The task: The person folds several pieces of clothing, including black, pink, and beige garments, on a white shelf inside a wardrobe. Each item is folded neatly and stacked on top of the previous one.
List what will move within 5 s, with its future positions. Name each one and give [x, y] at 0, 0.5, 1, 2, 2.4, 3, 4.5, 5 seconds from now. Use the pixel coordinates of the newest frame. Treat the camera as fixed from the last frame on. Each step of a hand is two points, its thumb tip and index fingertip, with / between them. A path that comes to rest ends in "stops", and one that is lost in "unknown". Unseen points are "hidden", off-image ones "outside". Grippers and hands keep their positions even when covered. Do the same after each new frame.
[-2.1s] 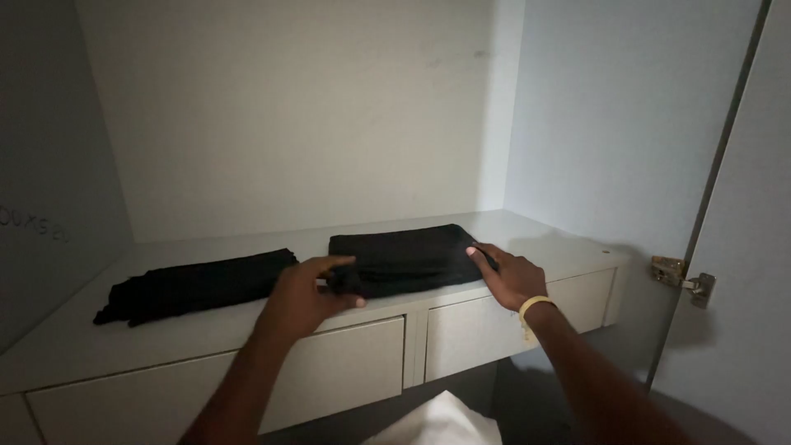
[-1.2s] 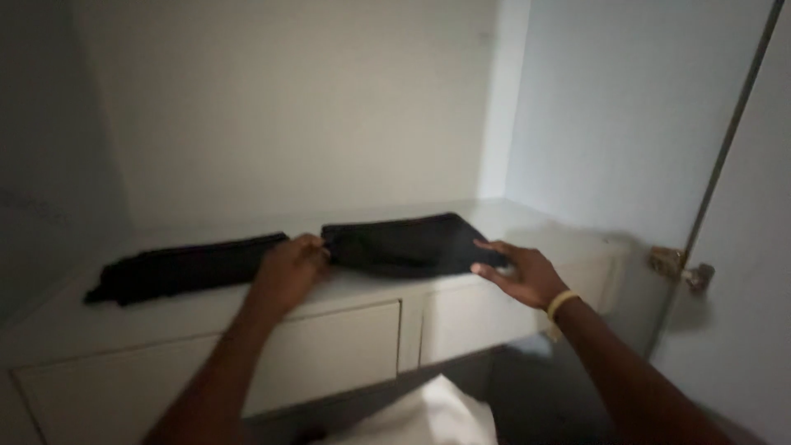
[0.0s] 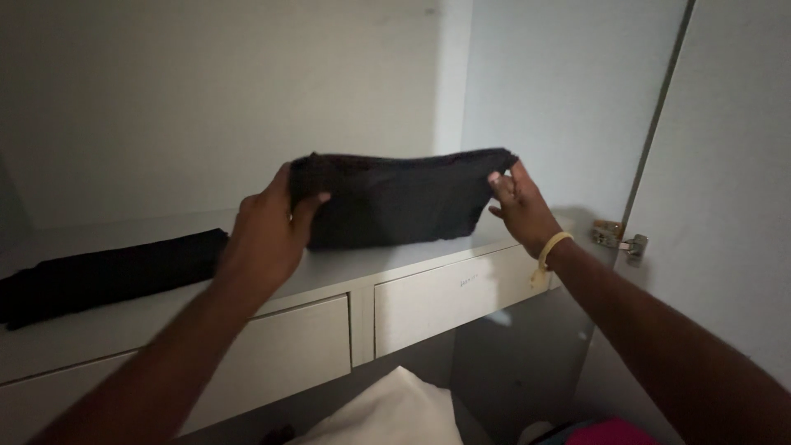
wide folded black garment: [395, 199] [464, 195] [528, 259] [685, 439] outside outside outside outside
left hand: [322, 193]/[306, 182] [366, 156]/[351, 156] [483, 231]/[384, 166] [581, 407]/[567, 381] outside/[625, 378] [625, 433]/[636, 420] outside outside
right hand: [491, 174]/[487, 168] [554, 154]/[551, 163] [570, 190]/[576, 205] [766, 383]/outside outside outside outside outside

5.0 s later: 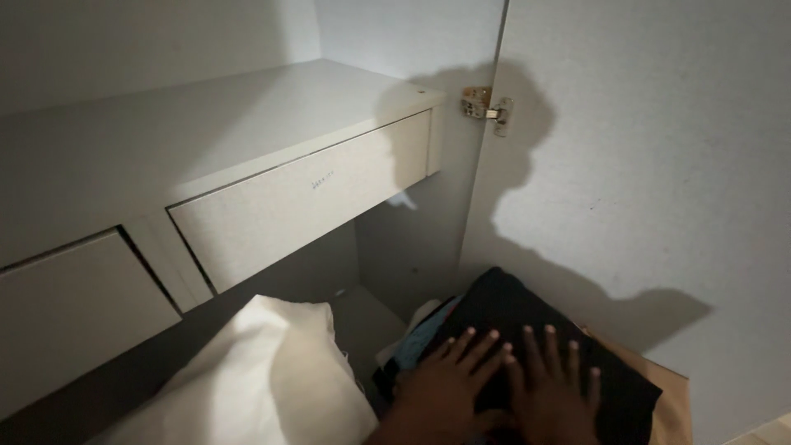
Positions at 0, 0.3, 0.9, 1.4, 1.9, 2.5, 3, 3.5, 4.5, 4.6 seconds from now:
wide folded black garment: [525, 352] [530, 367] [493, 370] [493, 370] [493, 370] [493, 370] hidden hidden hidden hidden
left hand: [507, 417]/[501, 348] [497, 418]/[488, 352] [432, 314]/[412, 254] [260, 253]/[239, 190] outside outside outside outside outside outside
right hand: [512, 364]/[533, 327] [549, 371]/[574, 340] [488, 287]/[528, 266] [299, 197]/[358, 149] outside outside outside outside outside outside

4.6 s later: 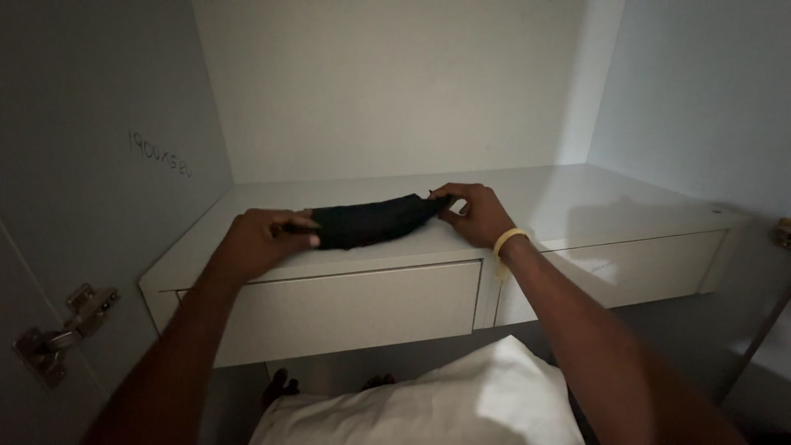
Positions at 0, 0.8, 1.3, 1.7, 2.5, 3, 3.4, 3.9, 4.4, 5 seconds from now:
narrow folded black garment: [363, 222] [382, 219] [397, 230] [399, 204] [385, 213] [390, 212] [385, 208] [401, 209] [396, 215] [461, 222]
left hand: [317, 245]/[313, 223] [332, 228]/[324, 223] [371, 268]/[360, 236] [373, 203]/[358, 211] [338, 199]/[299, 179] [368, 202]/[335, 221] [347, 204]/[333, 218] [387, 209]/[339, 177] [378, 224]/[336, 175] [433, 227]/[416, 196]
right hand: [438, 215]/[428, 197] [453, 180]/[447, 176] [451, 185]/[443, 181] [464, 167]/[458, 163] [438, 200]/[436, 189] [428, 209]/[416, 213] [424, 204]/[418, 217] [432, 180]/[467, 202] [436, 196]/[452, 196] [520, 203]/[487, 195]

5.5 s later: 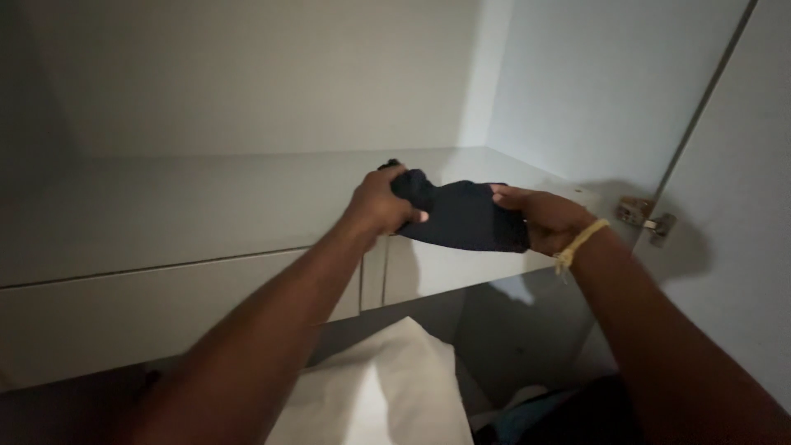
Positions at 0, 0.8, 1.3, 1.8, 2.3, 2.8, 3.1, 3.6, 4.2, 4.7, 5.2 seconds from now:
narrow folded black garment: [460, 215] [654, 338] outside outside outside outside outside outside outside outside outside
left hand: [427, 220]/[403, 170] [599, 341]/[582, 265] outside/[660, 373] outside/[692, 406] outside outside outside outside/[640, 429] outside outside outside/[736, 424]
right hand: [497, 193]/[481, 193] [708, 326]/[721, 300] outside outside outside outside outside outside outside outside outside

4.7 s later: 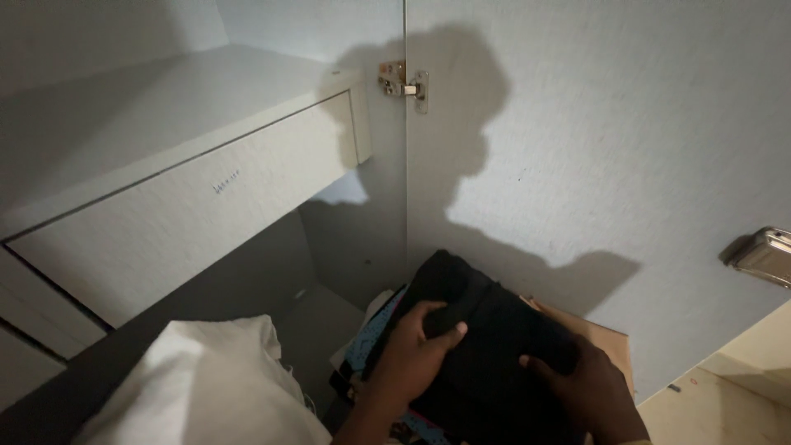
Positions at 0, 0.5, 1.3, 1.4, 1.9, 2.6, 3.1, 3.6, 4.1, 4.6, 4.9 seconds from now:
narrow folded black garment: [501, 350] [513, 318] [328, 200] [278, 170] outside outside outside outside outside outside outside
left hand: [462, 321]/[448, 307] [470, 310]/[446, 264] [232, 209]/[238, 127] [178, 196]/[184, 116] outside outside outside outside outside outside outside
right hand: [526, 358]/[555, 339] [560, 334]/[567, 323] [406, 166]/[439, 112] [355, 141]/[386, 88] [67, 56]/[102, 10] [21, 88]/[59, 35] outside/[16, 48] outside outside outside outside

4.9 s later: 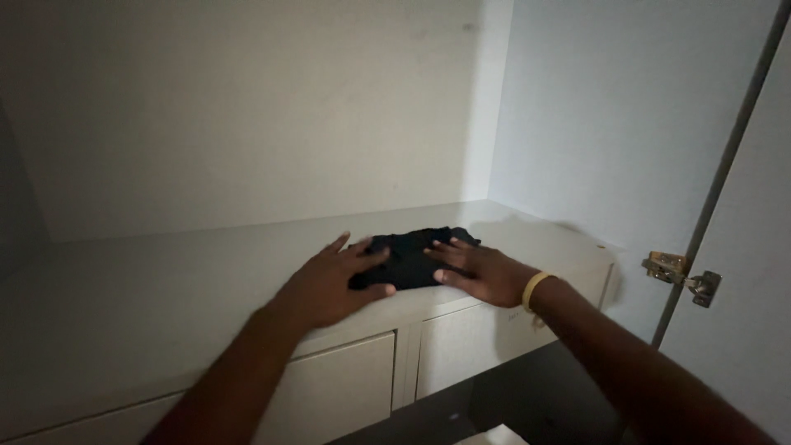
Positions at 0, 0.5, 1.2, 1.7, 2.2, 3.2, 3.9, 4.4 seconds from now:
narrow folded black garment: [408, 260] [413, 261] [410, 247] [413, 247] [403, 275] [388, 270] [383, 269] [383, 260]
left hand: [395, 296]/[383, 255] [380, 299]/[364, 279] [350, 238]/[339, 242] [329, 195]/[334, 218] [340, 237]/[321, 255] [376, 271]/[343, 251] [395, 293]/[366, 259] [388, 284]/[371, 257]
right hand: [441, 271]/[434, 247] [458, 281]/[473, 249] [480, 252]/[473, 237] [493, 183]/[488, 191] [450, 228]/[456, 237] [424, 253]/[425, 241] [431, 263]/[427, 251] [433, 273]/[453, 267]

